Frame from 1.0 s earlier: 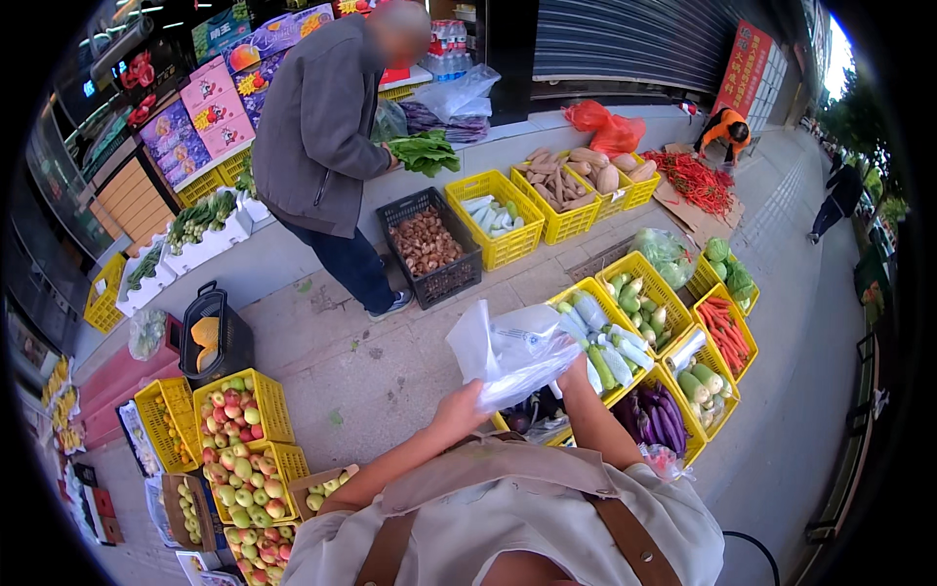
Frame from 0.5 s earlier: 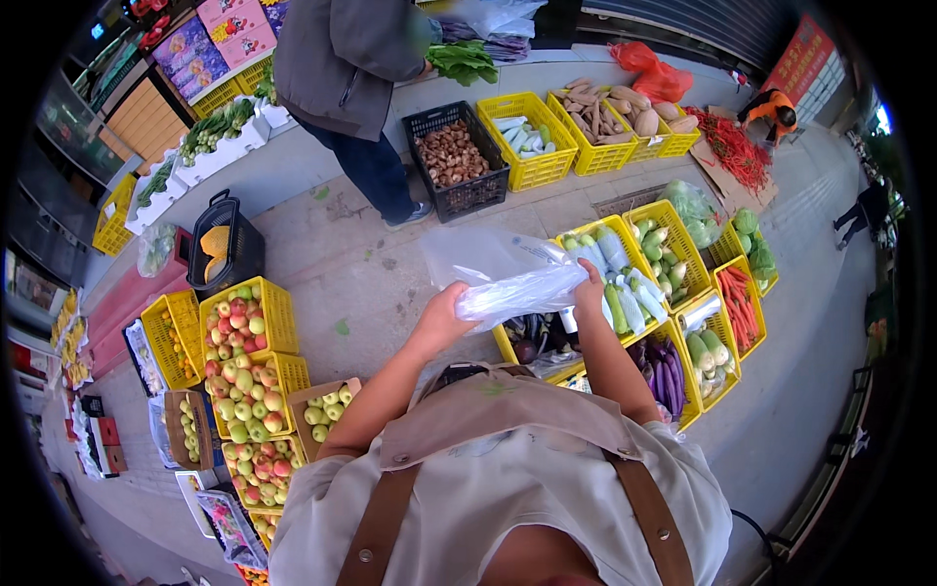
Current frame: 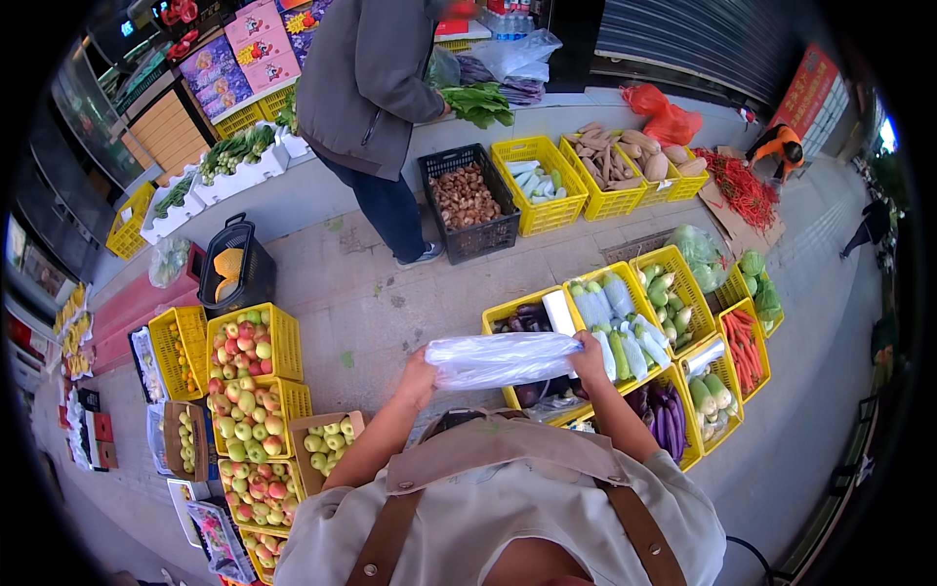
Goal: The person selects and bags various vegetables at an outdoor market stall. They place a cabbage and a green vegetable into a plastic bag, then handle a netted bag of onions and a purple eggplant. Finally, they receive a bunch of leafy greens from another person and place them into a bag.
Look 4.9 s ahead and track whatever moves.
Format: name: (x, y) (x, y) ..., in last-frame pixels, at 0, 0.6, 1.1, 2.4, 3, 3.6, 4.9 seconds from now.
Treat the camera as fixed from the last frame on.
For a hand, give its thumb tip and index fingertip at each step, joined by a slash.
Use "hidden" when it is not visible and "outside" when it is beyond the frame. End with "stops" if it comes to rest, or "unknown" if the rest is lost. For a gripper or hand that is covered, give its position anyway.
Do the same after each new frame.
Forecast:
translucent plastic bag: (502, 360) (497, 349) (514, 362) (502, 367) (482, 334) (427, 297) (415, 212)
left hand: (445, 359)/(448, 352) (423, 336)/(432, 329) (471, 382)/(472, 363) (443, 376)/(449, 357) (432, 344)/(435, 329) (377, 286)/(377, 274) (392, 147)/(400, 141)
right hand: (566, 349)/(568, 346) (570, 344)/(564, 348) (572, 344)/(567, 347) (559, 340)/(552, 341) (539, 303)/(536, 302) (489, 283)/(478, 284) (495, 168)/(480, 164)

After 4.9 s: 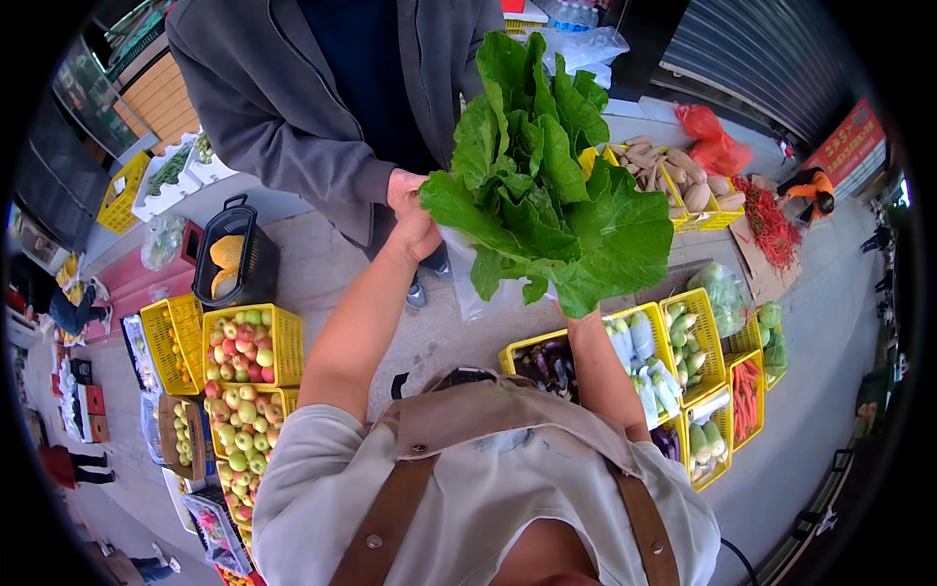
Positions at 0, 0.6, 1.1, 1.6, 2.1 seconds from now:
translucent plastic bag: (476, 286) (575, 241) (596, 253) (468, 299) (495, 372)
bunch of leafy greens: (539, 183) (506, 272) (531, 262) (528, 327) (493, 352)
left hand: (454, 189)/(464, 180) (482, 212)/(499, 208) (491, 200)/(504, 198) (461, 275)/(479, 274) (412, 335)/(422, 336)
right hand: (582, 244)/(565, 231) (579, 248)/(572, 231) (598, 264)/(590, 251) (595, 341)/(584, 334) (608, 353)/(602, 343)

